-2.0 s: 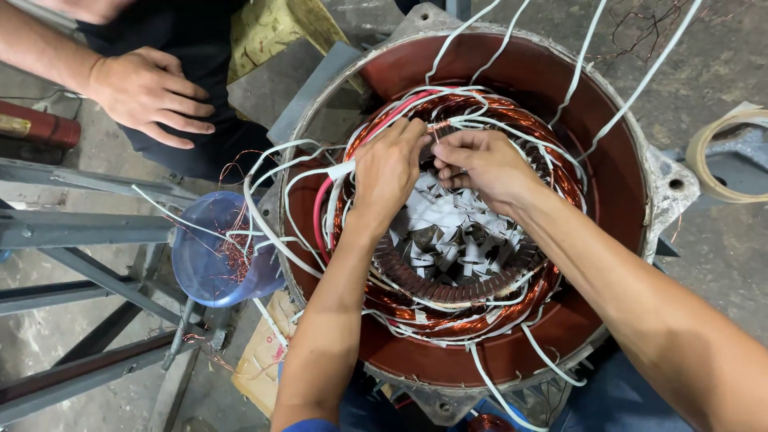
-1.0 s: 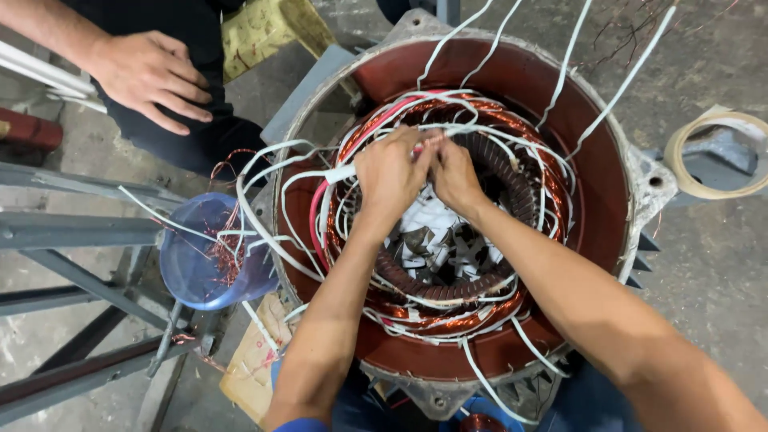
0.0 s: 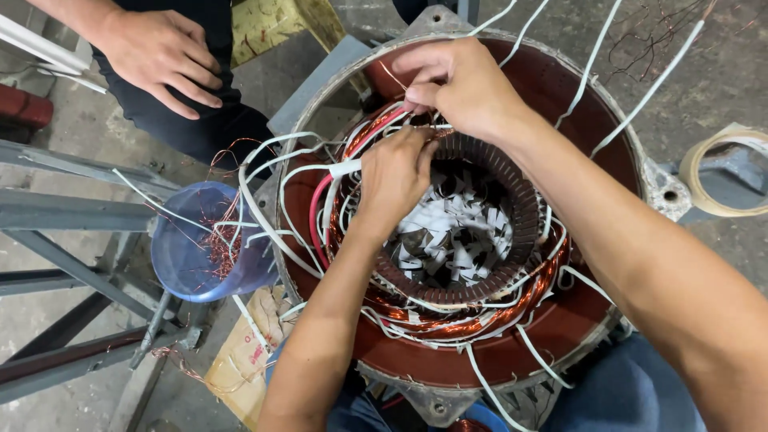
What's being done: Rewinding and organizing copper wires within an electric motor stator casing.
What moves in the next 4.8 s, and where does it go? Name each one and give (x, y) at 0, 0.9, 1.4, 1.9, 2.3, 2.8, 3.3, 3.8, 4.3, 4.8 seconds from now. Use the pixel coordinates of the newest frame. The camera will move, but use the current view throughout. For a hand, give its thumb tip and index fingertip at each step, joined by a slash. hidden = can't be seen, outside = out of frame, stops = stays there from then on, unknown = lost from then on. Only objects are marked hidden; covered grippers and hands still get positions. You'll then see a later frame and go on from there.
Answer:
sleeved lead wire with twisted copper splice: (432, 132) (440, 140) (448, 132) (449, 140) (452, 140) (434, 142) (441, 140) (440, 139) (449, 140) (449, 142)
left hand: (428, 148)/(426, 137) (443, 143)/(442, 139) (447, 140)/(449, 138) (439, 145)/(438, 146) (440, 145)/(441, 154) (430, 147)/(439, 152) (430, 151)/(429, 170) (431, 148)/(443, 153) (446, 148)/(448, 144) (437, 152)/(444, 148)
right hand: (415, 97)/(395, 73) (470, 177)/(451, 164) (437, 169)/(434, 167) (429, 158)/(423, 163) (419, 128)/(414, 119) (454, 191)/(438, 156) (417, 103)/(415, 107) (438, 179)/(425, 174) (441, 176)/(450, 177) (446, 177)/(441, 182)

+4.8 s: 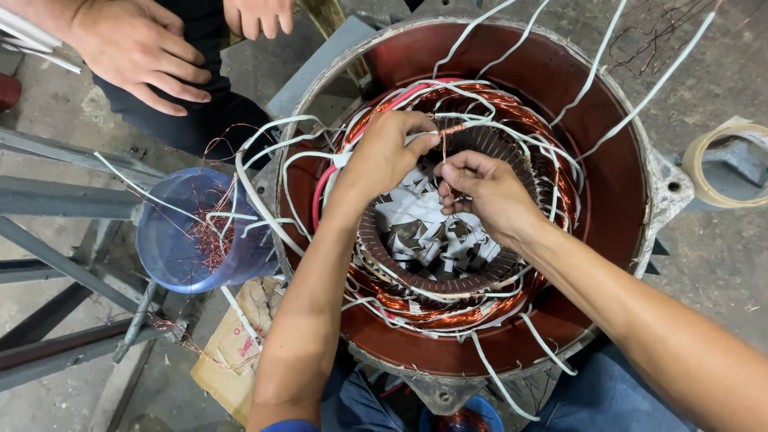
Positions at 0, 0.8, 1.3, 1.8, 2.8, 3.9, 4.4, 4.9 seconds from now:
left hand: (435, 140)/(441, 136) (440, 139)/(442, 139) (431, 139)/(439, 152) (429, 135)/(437, 141) (433, 133)/(451, 121) (433, 141)/(431, 129) (425, 127)/(419, 127) (435, 137)/(426, 123)
right hand: (442, 166)/(438, 171) (431, 147)/(428, 148) (423, 128)/(414, 115) (457, 121)/(458, 109) (442, 161)/(436, 161) (428, 136)/(422, 133) (434, 107)/(464, 122) (435, 108)/(425, 106)

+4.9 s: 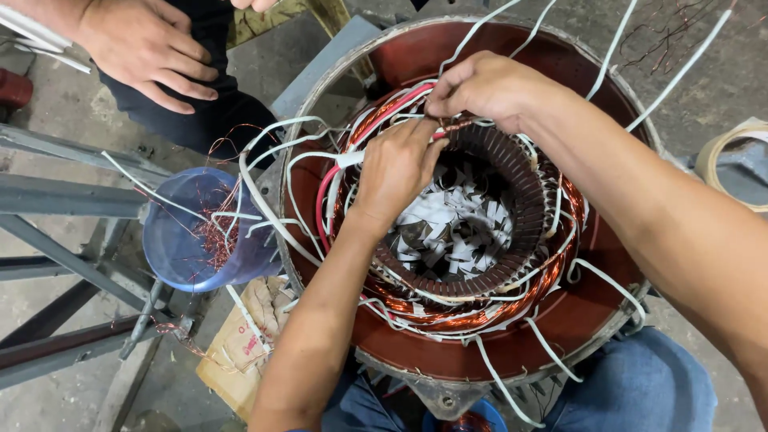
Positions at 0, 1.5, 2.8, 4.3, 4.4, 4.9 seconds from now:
sleeved lead wire with twisted copper splice: (449, 128) (447, 131) (444, 132) (443, 139) (444, 139) (436, 137)
left hand: (439, 140)/(431, 126) (434, 153)/(442, 139) (428, 146)/(414, 134) (431, 150)/(434, 139) (434, 149)/(435, 139) (432, 143)/(432, 120)
right hand: (440, 111)/(430, 108) (438, 147)/(432, 154) (435, 117)/(443, 151) (445, 148)/(439, 140) (442, 148)/(437, 141) (713, 334)/(690, 259)

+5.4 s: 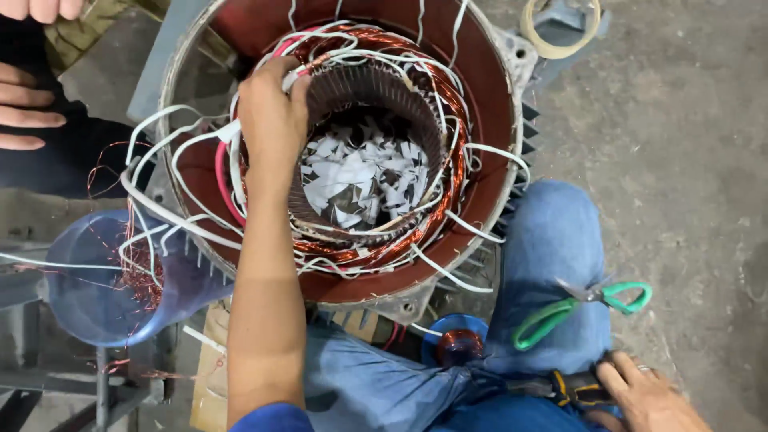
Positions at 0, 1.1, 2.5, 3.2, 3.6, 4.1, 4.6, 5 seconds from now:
black and yellow pliers: (564, 389) (372, 79) (352, 112) (370, 83) (422, 99) (420, 89) (337, 58) (323, 63)
sleeved lead wire with twisted copper splice: (312, 64) (300, 88) (295, 97) (306, 85) (302, 80) (305, 92) (309, 97) (308, 99)
left hand: (304, 79)/(295, 61) (300, 94)/(282, 94) (301, 97)/(284, 103) (302, 89)/(276, 92) (296, 89)/(290, 88) (298, 110)/(297, 105) (299, 114)/(291, 116) (292, 111)/(284, 120)
right hand: (594, 416)/(604, 377) (387, 104)/(379, 103) (366, 89)/(346, 126) (395, 79)/(385, 110) (445, 117)/(412, 99) (435, 121)/(438, 97) (354, 85)/(322, 47) (344, 91)/(303, 52)

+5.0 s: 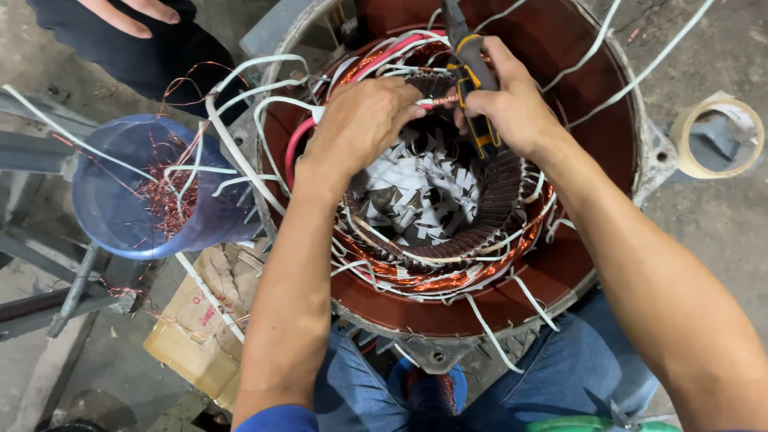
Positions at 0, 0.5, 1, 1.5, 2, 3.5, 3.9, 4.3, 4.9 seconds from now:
black and yellow pliers: (473, 74) (465, 68) (530, 59) (529, 146) (514, 132) (483, 159) (484, 160) (485, 162) (482, 166)
left hand: (421, 107)/(404, 110) (415, 100)/(414, 101) (436, 118)/(431, 101) (429, 114)/(420, 105) (430, 113)/(425, 97) (428, 107)/(427, 102) (426, 110)/(425, 103) (426, 112)/(434, 107) (423, 111)/(423, 107)
right hand: (479, 111)/(458, 55) (446, 107)/(459, 42) (523, 108)/(530, 58) (548, 165)/(527, 176) (515, 134)/(507, 166) (495, 190)/(475, 176) (491, 186)/(472, 176) (481, 188)/(476, 157) (487, 182)/(467, 173)

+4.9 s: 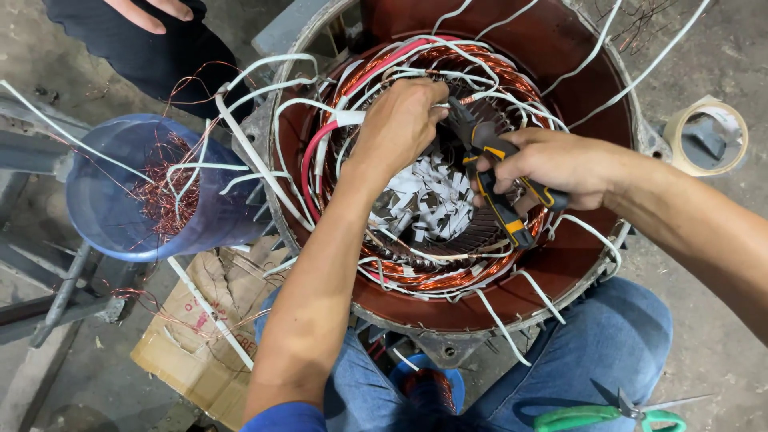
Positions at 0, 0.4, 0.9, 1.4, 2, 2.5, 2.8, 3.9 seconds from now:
black and yellow pliers: (496, 166) (495, 160) (497, 160) (480, 166) (487, 167) (460, 163) (460, 159) (478, 188)
sleeved lead wire with twisted copper splice: (449, 104) (449, 103) (449, 103) (458, 102) (463, 100) (456, 97) (459, 95) (461, 91)
left hand: (436, 113)/(437, 110) (435, 110)/(442, 102) (434, 109)/(436, 112) (441, 106)/(444, 110) (445, 103)/(450, 105) (440, 99)/(435, 105) (443, 97)/(437, 101) (444, 97)/(446, 95)
right hand: (502, 180)/(480, 173) (502, 177)/(481, 168) (507, 178)/(482, 171) (477, 199)/(472, 182) (487, 198)/(474, 183) (446, 198)/(448, 182) (442, 193)/(441, 179) (466, 212)/(470, 192)

